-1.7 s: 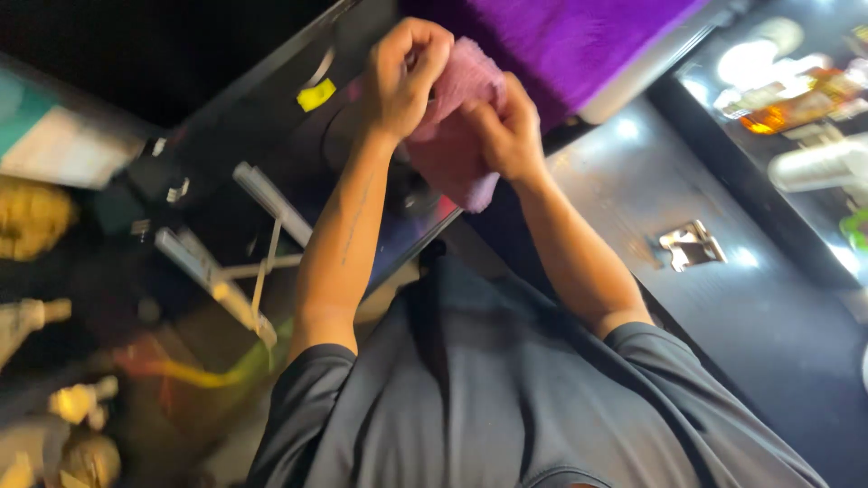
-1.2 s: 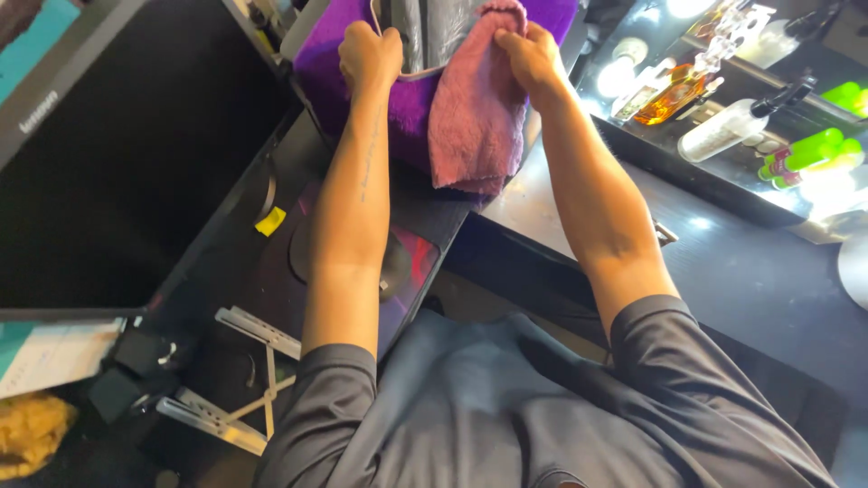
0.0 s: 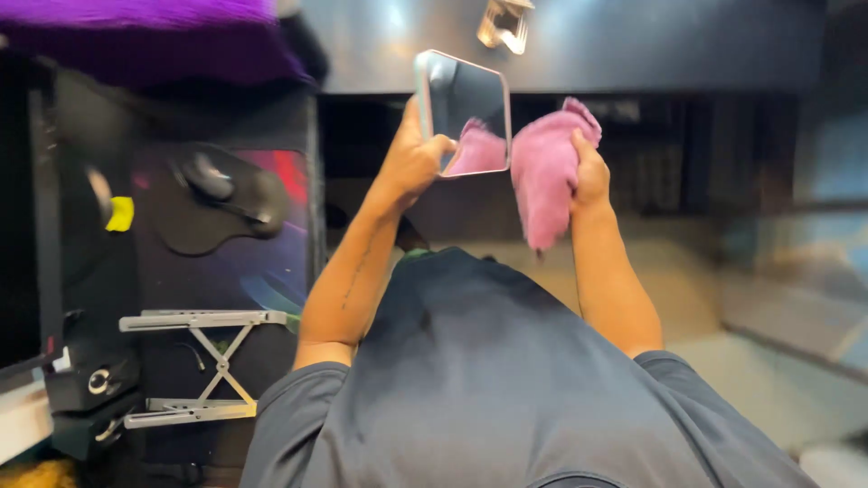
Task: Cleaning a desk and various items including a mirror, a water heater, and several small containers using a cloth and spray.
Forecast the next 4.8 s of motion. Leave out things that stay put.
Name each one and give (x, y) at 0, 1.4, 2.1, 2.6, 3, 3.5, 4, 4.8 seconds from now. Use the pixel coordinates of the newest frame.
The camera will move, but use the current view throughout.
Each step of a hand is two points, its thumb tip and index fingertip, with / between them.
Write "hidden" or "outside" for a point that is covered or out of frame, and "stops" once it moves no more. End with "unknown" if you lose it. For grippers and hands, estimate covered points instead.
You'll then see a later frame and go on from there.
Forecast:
pink cloth: (548, 174) (611, 131) (618, 114) (612, 127) (598, 128) (626, 134) (625, 119) (659, 230)
white-framed tabletop mirror: (465, 115) (600, 169) (611, 158) (589, 153) (582, 134) (566, 147) (578, 148) (593, 152)
left hand: (448, 146)/(440, 87) (576, 171)/(584, 141) (582, 160)/(583, 147) (574, 155)/(578, 132) (570, 137)/(574, 113) (566, 148)/(570, 126) (574, 148)/(580, 125) (525, 141)/(529, 111)
right hand: (555, 117)/(531, 102) (593, 168)/(605, 143) (592, 135)/(605, 112) (578, 155)/(595, 127) (568, 158)/(586, 129) (595, 136)/(610, 111) (577, 145)/(598, 123) (654, 189)/(628, 154)

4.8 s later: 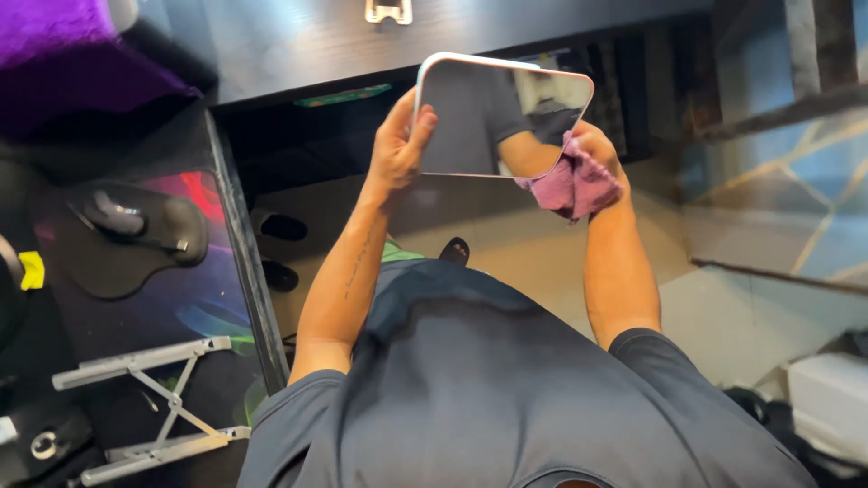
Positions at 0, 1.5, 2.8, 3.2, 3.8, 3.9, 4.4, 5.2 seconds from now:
pink cloth: (575, 183) outside hidden hidden outside outside outside outside
white-framed tabletop mirror: (499, 117) outside hidden hidden outside outside outside outside
right hand: (561, 142)/(530, 112) outside unknown

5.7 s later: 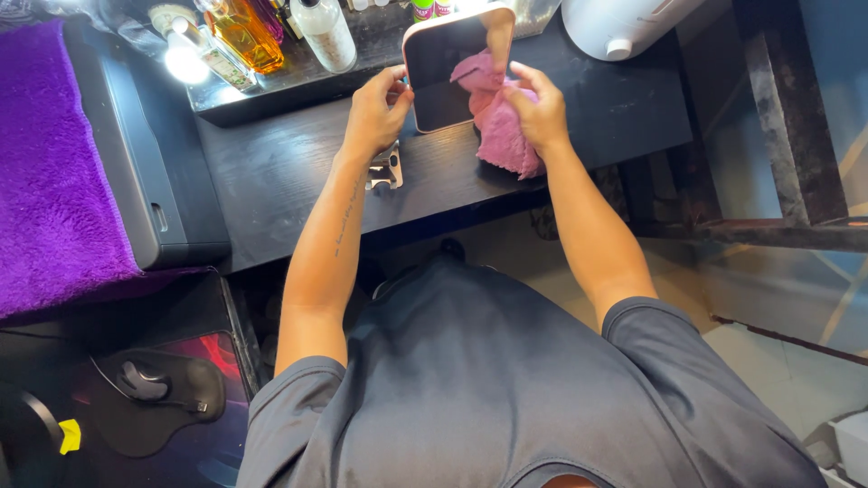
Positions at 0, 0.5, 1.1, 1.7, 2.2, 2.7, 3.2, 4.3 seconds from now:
pink cloth: (507, 133) (507, 123) (564, 103) (567, 97) (560, 103) (472, 163) (412, 187) (294, 200)
white-framed tabletop mirror: (456, 70) (464, 62) (542, 37) (550, 30) (538, 33) stops
small metal phone stand: (385, 168) (385, 168) (385, 168) (385, 168) (385, 168) (385, 168) (378, 154) (251, 170)
left hand: (410, 91)/(411, 66) (417, 85)/(415, 58) (491, 56)/(492, 32) (498, 49)/(498, 25) (489, 57)/(490, 29) (413, 89)/(414, 69) (380, 154)/(375, 166) (215, 197)/(239, 194)
right hand: (511, 87)/(516, 66) (508, 68)/(511, 50) (584, 42)/(590, 31) (591, 34)/(596, 21) (580, 45)/(591, 27) (487, 123)/(487, 118) (402, 143)/(399, 138) (274, 182)/(257, 153)

